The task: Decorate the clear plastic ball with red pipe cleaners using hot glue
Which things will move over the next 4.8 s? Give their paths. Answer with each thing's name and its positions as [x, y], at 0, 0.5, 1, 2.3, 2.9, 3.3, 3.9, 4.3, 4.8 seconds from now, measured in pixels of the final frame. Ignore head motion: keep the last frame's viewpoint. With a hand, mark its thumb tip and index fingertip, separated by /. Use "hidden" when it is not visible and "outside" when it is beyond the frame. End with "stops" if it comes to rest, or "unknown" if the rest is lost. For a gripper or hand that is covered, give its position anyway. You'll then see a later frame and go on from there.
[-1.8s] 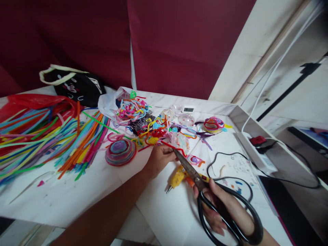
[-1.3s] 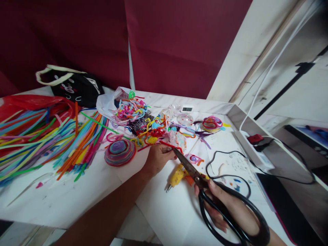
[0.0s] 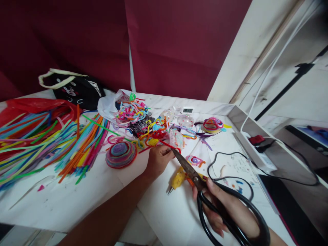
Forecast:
large black-handled scissors: [205, 189] [211, 179] [228, 175] [233, 176] stops
clear plastic ball with red pipe cleaner: [173, 140] [170, 138] [172, 139] [175, 147] [177, 145] [174, 140] [174, 136] [177, 144] [177, 149]
left hand: [176, 151]/[172, 158] [173, 144]/[172, 147] [172, 143]/[171, 143] [175, 146]/[175, 147] [172, 142]/[170, 145] [164, 139]/[164, 141] [162, 139]/[163, 140] [166, 146]/[163, 148] [168, 149]/[164, 152]
right hand: [205, 179]/[190, 197] [211, 177]/[202, 187] [228, 180]/[231, 173] [181, 156]/[177, 151] [191, 152]/[183, 145] [213, 165]/[206, 160] [231, 183]/[223, 174] [234, 184]/[223, 174] [194, 163]/[195, 161]

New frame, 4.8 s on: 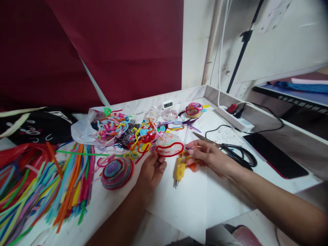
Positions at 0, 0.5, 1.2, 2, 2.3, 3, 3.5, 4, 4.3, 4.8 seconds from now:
large black-handled scissors: [224, 148] [224, 148] [224, 148] [224, 148] [224, 148] [224, 148] [217, 147] [232, 145] [237, 148] [246, 155]
yellow hot glue gun: [182, 164] [182, 164] [182, 164] [182, 164] [184, 154] [178, 163] stops
clear plastic ball with red pipe cleaner: [169, 146] [170, 145] [170, 145] [162, 144] stops
left hand: [159, 149]/[157, 153] [160, 150]/[158, 151] [159, 150]/[155, 143] [155, 149]/[149, 141] stops
right hand: [186, 152]/[187, 149] [183, 146]/[186, 141] [186, 144]/[188, 143] [198, 163]/[195, 161] [199, 157]/[197, 156] [199, 163]/[193, 157] [228, 157]/[224, 148] [240, 155]/[243, 146] [243, 158]/[247, 149] [253, 166]/[257, 158]

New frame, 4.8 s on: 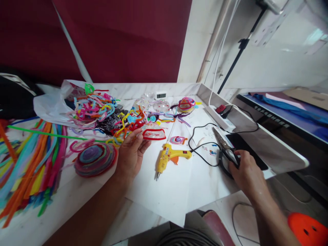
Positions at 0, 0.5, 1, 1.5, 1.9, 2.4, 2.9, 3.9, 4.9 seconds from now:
large black-handled scissors: [227, 151] [214, 149] [224, 152] stops
yellow hot glue gun: [168, 154] [168, 154] [168, 154] [165, 155] [172, 155] [181, 137] [192, 127] [192, 126] [184, 125]
clear plastic ball with red pipe cleaner: [152, 132] [151, 132] [153, 133] [151, 133] [148, 135] [152, 135] [158, 133] [167, 138] [163, 145]
left hand: [144, 135]/[140, 130] [144, 135]/[139, 130] [144, 136]/[139, 130] [143, 135]/[138, 129] [141, 136]/[137, 130] [145, 139]/[140, 131] [147, 139]/[139, 128] [159, 145]/[150, 128] [161, 154]/[159, 131]
right hand: [231, 161]/[234, 154] [218, 157]/[220, 149] [226, 162]/[229, 156] [179, 155]/[172, 151] [190, 157]/[181, 151] [199, 149]/[194, 137] [187, 139]/[184, 135] [182, 137]/[182, 134] [182, 135]/[178, 134]

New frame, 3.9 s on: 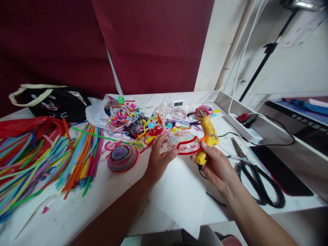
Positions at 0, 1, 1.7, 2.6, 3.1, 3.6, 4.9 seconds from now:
yellow hot glue gun: [209, 134] [201, 133] [212, 167] [207, 172] [202, 173] [200, 173] [195, 176]
clear plastic ball with red pipe cleaner: [183, 143] [180, 150] [169, 142] [168, 143] [168, 142] [168, 143] [169, 145]
left hand: [176, 150]/[169, 134] [178, 158]/[176, 136] [167, 146]/[165, 131] [167, 147]/[164, 132] [167, 148]/[163, 132] [167, 149]/[163, 133] [168, 149]/[163, 136]
right hand: [199, 143]/[199, 141] [198, 142]/[194, 141] [208, 180]/[211, 173] [206, 188]/[206, 175] [205, 190]/[201, 174] [204, 190]/[199, 173] [205, 197]/[199, 175]

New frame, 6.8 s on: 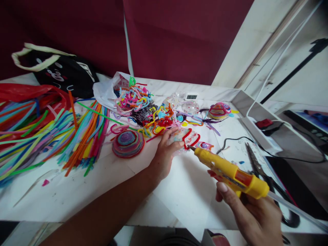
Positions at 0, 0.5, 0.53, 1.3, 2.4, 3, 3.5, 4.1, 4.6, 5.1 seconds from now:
yellow hot glue gun: [233, 174] [232, 162] [231, 162] [234, 152] [207, 171] stops
clear plastic ball with red pipe cleaner: [183, 139] [184, 140] [184, 140] [181, 137] [182, 137] [183, 138] [186, 140] [192, 133] [200, 127] [198, 129]
left hand: [183, 142]/[179, 128] [183, 142]/[179, 129] [183, 142]/[179, 129] [180, 138]/[176, 126] [180, 139]/[176, 126] [184, 142]/[178, 127] [187, 143]/[181, 128] [194, 139]/[187, 120] [200, 135]/[198, 117] [197, 137]/[196, 117]
right hand: [219, 188]/[217, 184] [226, 176]/[221, 194] [227, 175]/[221, 193] [240, 156]/[226, 158] [197, 146]/[198, 144] [196, 145]/[202, 139] [200, 146]/[205, 140] [208, 141]/[212, 138] [214, 138]/[217, 135] [209, 138]/[212, 138]

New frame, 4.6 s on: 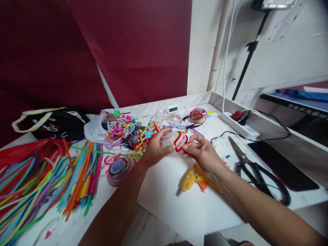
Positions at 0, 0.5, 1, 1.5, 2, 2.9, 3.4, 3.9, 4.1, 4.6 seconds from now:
right hand: [183, 147]/[190, 142] [180, 149]/[187, 146] [180, 152]/[187, 147] [180, 156]/[188, 147] stops

